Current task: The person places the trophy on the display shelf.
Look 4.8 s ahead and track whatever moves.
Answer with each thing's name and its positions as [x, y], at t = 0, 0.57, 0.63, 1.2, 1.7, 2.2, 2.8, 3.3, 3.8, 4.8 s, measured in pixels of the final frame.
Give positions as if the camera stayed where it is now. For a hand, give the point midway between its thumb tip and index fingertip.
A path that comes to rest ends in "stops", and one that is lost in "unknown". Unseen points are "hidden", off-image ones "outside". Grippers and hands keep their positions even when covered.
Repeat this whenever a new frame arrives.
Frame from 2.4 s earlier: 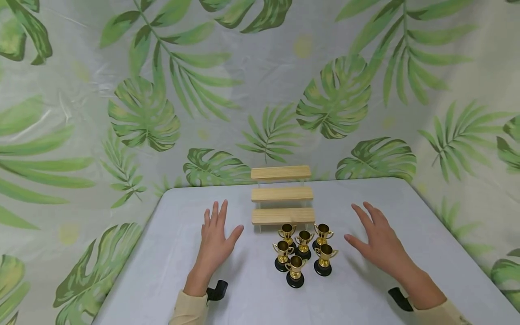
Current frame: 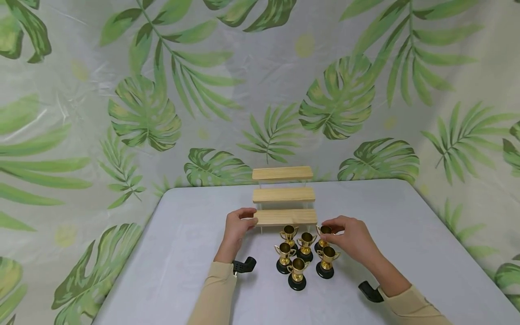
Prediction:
small gold trophy with black base: [323, 238] [323, 239] [323, 238] [324, 239] [325, 237] [326, 236] [324, 230] [323, 224] [319, 216] [303, 192]
right hand: [324, 230] [323, 231] [322, 231] [324, 231] [325, 229] [326, 226] [324, 219] [323, 212] [319, 204] [304, 182]

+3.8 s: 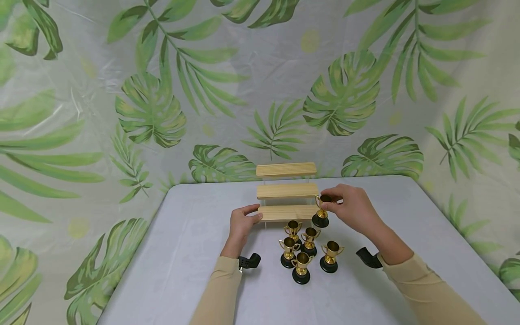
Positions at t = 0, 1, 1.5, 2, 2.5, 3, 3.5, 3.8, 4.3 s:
small gold trophy with black base: [323, 211] [307, 188] [297, 176] [282, 164] [275, 158] [269, 156] stops
right hand: [323, 200] [308, 178] [295, 165] [280, 153] [272, 148] [265, 146] stops

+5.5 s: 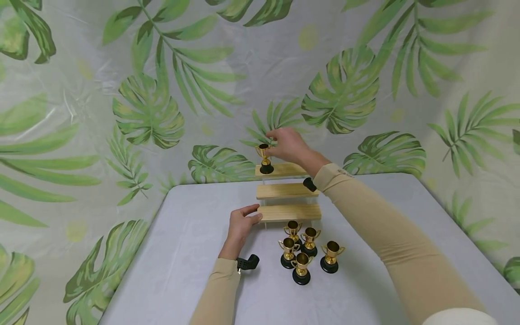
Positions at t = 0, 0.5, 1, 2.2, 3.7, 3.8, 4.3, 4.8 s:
right hand: [268, 145] [276, 144] [289, 148] [327, 182] [336, 235] [335, 238] [332, 247] [332, 248]

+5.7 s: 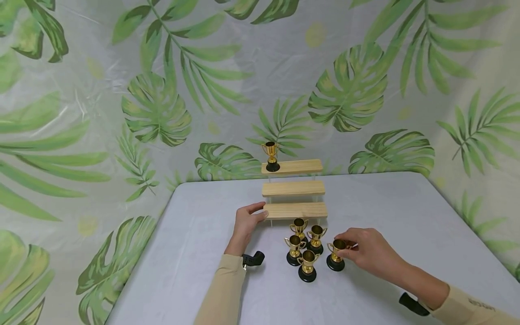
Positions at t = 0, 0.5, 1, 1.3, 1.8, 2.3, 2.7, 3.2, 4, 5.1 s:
small gold trophy with black base: [337, 255] [340, 252] [343, 247] [344, 242] [343, 233] [340, 222] [337, 216] [332, 206] [324, 193] [315, 177]
right hand: [337, 246] [341, 243] [344, 238] [345, 234] [345, 225] [342, 215] [339, 208] [335, 198] [327, 185] [319, 169]

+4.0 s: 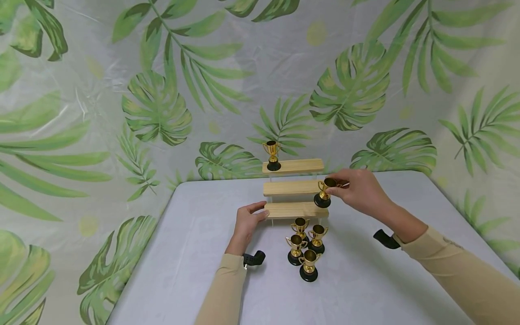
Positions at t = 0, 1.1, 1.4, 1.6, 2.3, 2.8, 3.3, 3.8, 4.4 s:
small gold trophy with black base: [326, 192] [316, 177] [313, 171] [310, 166] [301, 160] [296, 155] [294, 155] stops
right hand: [329, 185] [321, 169] [317, 164] [313, 159] [303, 151] [298, 147] [294, 146] [292, 144] [290, 143]

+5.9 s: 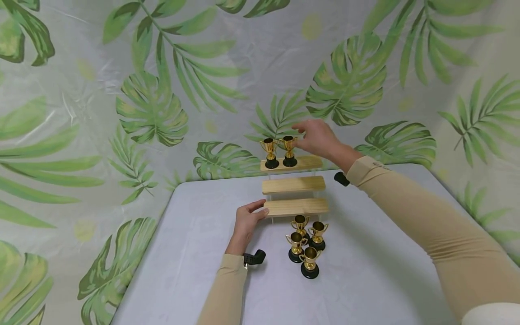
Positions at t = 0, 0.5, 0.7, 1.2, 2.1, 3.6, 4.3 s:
right hand: [295, 137] [304, 139] [309, 141] [316, 157] [322, 190] [320, 225] [317, 228]

